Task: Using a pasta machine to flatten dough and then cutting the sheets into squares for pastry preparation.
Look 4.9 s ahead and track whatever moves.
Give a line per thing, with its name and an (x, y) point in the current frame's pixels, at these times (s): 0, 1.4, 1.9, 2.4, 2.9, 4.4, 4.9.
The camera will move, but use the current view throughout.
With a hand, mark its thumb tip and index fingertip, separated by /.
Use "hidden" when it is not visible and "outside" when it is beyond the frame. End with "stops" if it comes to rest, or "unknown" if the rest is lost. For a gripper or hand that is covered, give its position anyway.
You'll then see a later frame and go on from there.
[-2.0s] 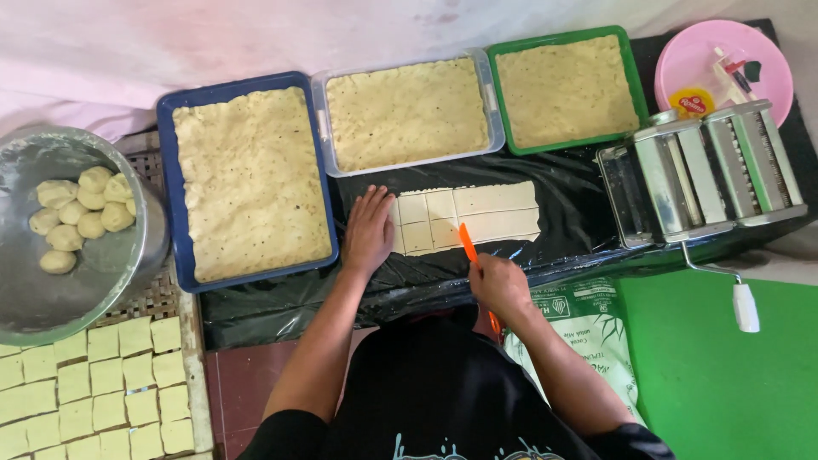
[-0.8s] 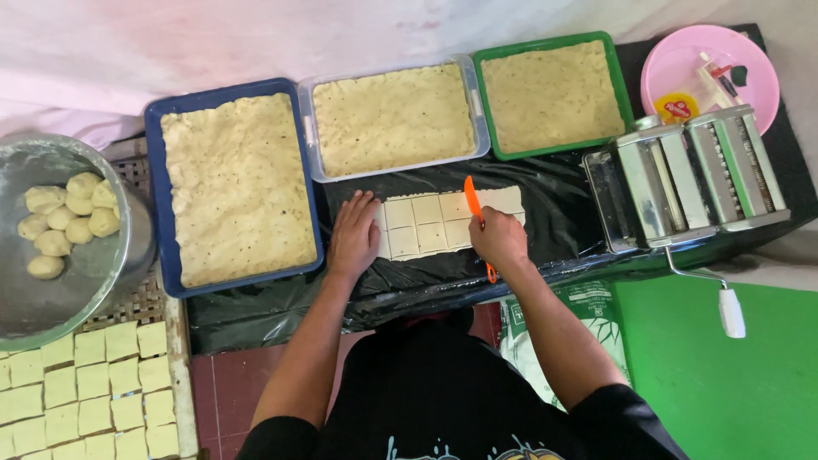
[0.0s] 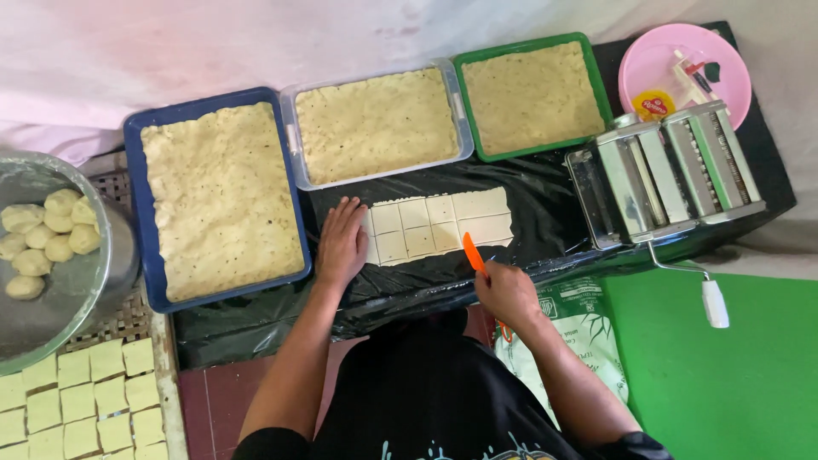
orange plastic spatula: (483, 273) (496, 219) (505, 260) (535, 223) (535, 193) (501, 194) (501, 194)
left hand: (362, 229)/(367, 206) (363, 228)/(366, 206) (362, 228)/(366, 206) (362, 226)/(365, 203) (362, 227)/(365, 204) (359, 229)/(361, 209) (366, 244)/(367, 223)
right hand: (480, 278)/(491, 287) (488, 219)/(496, 227) (497, 261)/(505, 271) (530, 228)/(535, 225) (537, 192)/(540, 169) (459, 193)/(456, 188) (384, 200)/(382, 202)

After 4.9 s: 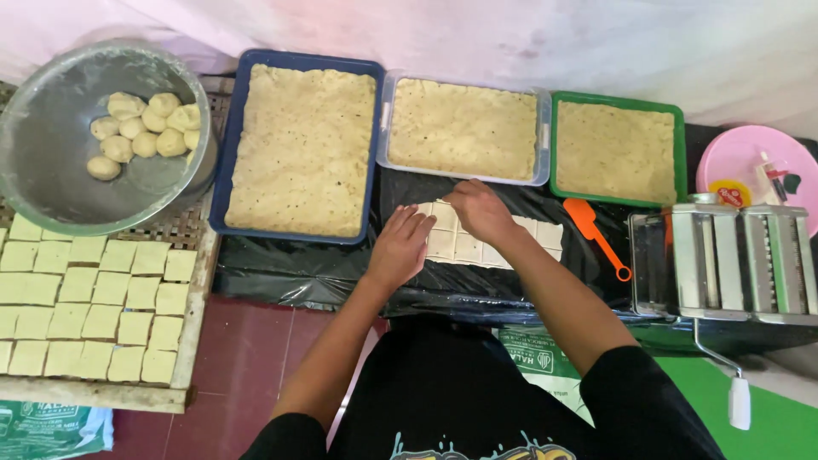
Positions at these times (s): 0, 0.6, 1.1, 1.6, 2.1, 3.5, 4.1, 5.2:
bunch of dough trimmings: (442, 201) (443, 200) (442, 201) (446, 200) (446, 199) (463, 204) (470, 203) (488, 205)
left hand: (425, 239)/(436, 220) (410, 246)/(411, 229) stops
right hand: (452, 205)/(449, 208) (450, 203)/(446, 203) (453, 204)/(440, 199) (451, 208)/(435, 205) (454, 208)/(439, 205) (473, 209)/(463, 208) (474, 211)/(462, 212) (493, 214)/(483, 215)

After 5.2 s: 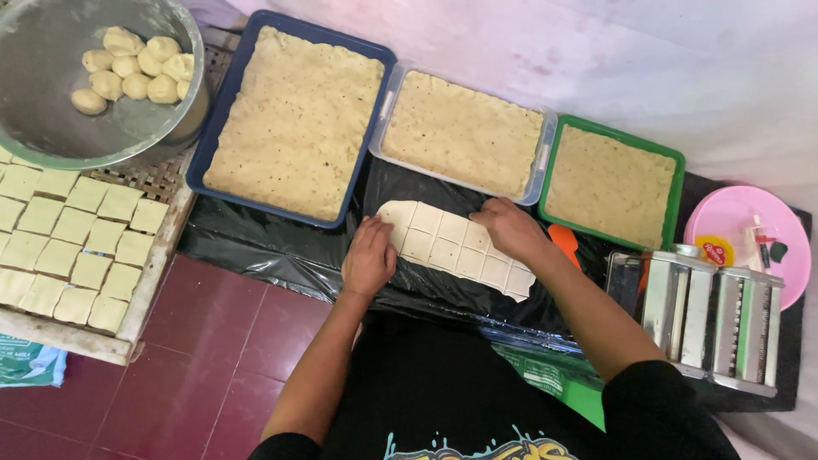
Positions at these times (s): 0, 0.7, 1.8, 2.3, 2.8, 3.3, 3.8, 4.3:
bunch of dough trimmings: (481, 215) (493, 218) (494, 218) (496, 215) (491, 215) (490, 216) (499, 222) (496, 222)
right hand: (484, 224)/(475, 223) (495, 229)/(481, 223) (503, 233)/(487, 225) (506, 233)/(493, 222) (489, 224)/(479, 219) (491, 224)/(480, 223) (498, 229)/(498, 231) (492, 226)/(490, 227)

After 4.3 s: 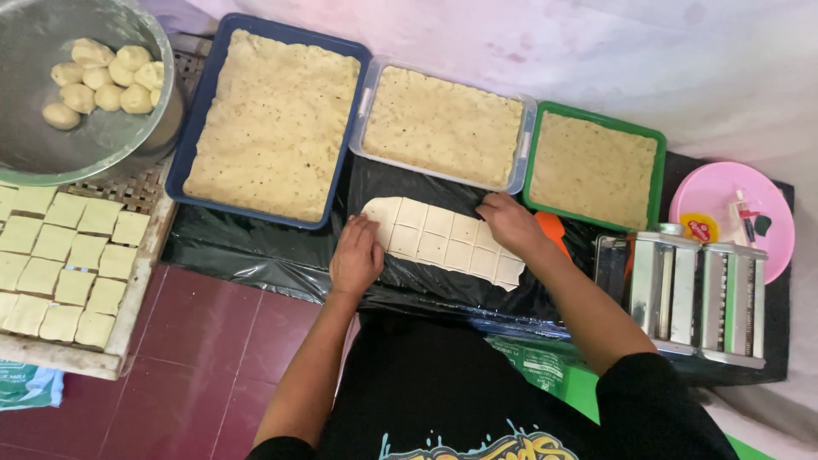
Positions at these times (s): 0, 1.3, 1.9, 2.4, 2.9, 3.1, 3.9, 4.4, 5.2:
bunch of dough trimmings: (486, 211) (492, 219) (490, 219) (528, 240) (516, 245) (515, 245) (501, 265) (497, 269) (497, 270)
right hand: (482, 216)/(480, 216) (485, 220)/(485, 218) (484, 221)/(481, 220) (526, 239)/(520, 234) (512, 249)/(513, 238) (513, 248)/(511, 235) (504, 271)/(500, 255) (505, 274)/(502, 261) (500, 276)/(498, 264)

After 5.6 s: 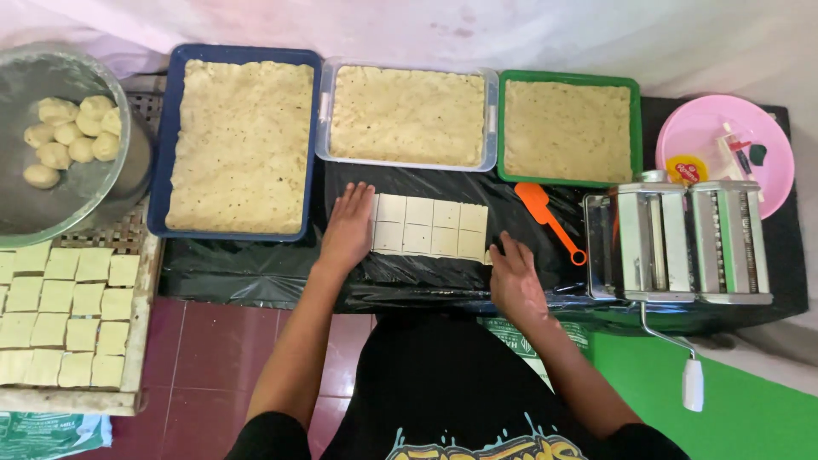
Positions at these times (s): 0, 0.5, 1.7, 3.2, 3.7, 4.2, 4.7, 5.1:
bunch of dough trimmings: (492, 257) (492, 271) (490, 276) (424, 254) (447, 252) (460, 256) (479, 269) (493, 269)
left hand: (367, 221)/(370, 189) (370, 210)/(381, 186) (361, 252)/(355, 226) (432, 261)/(418, 251) (452, 270)/(428, 245) (462, 269)/(456, 245) (477, 267)/(476, 253) (489, 284)/(489, 250)
right hand: (495, 269)/(492, 247) (497, 273)/(491, 267) (494, 287)/(488, 266) (434, 249)/(429, 235) (449, 245)/(446, 235) (460, 267)/(465, 235) (466, 282)/(471, 254) (484, 272)/(478, 263)

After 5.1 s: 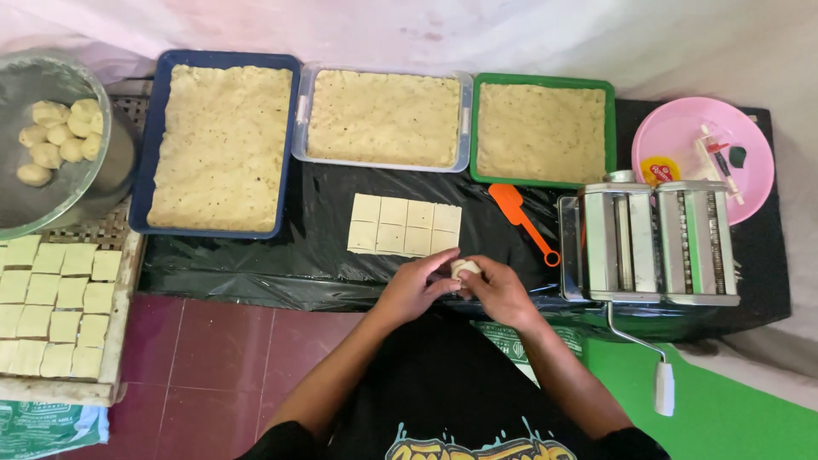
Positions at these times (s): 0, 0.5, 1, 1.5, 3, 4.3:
bunch of dough trimmings: (465, 270) (490, 268) (488, 270) (502, 205) stops
left hand: (459, 285)/(461, 251) (488, 279)/(487, 251) (492, 273)/(489, 258) (416, 267)/(416, 249) (330, 240)/(337, 233) (330, 241)/(337, 233)
right hand: (459, 273)/(455, 264) (500, 250)/(483, 259) (494, 262)/(479, 270) (496, 209)/(502, 198) (465, 265)/(475, 257) (458, 259)/(466, 260)

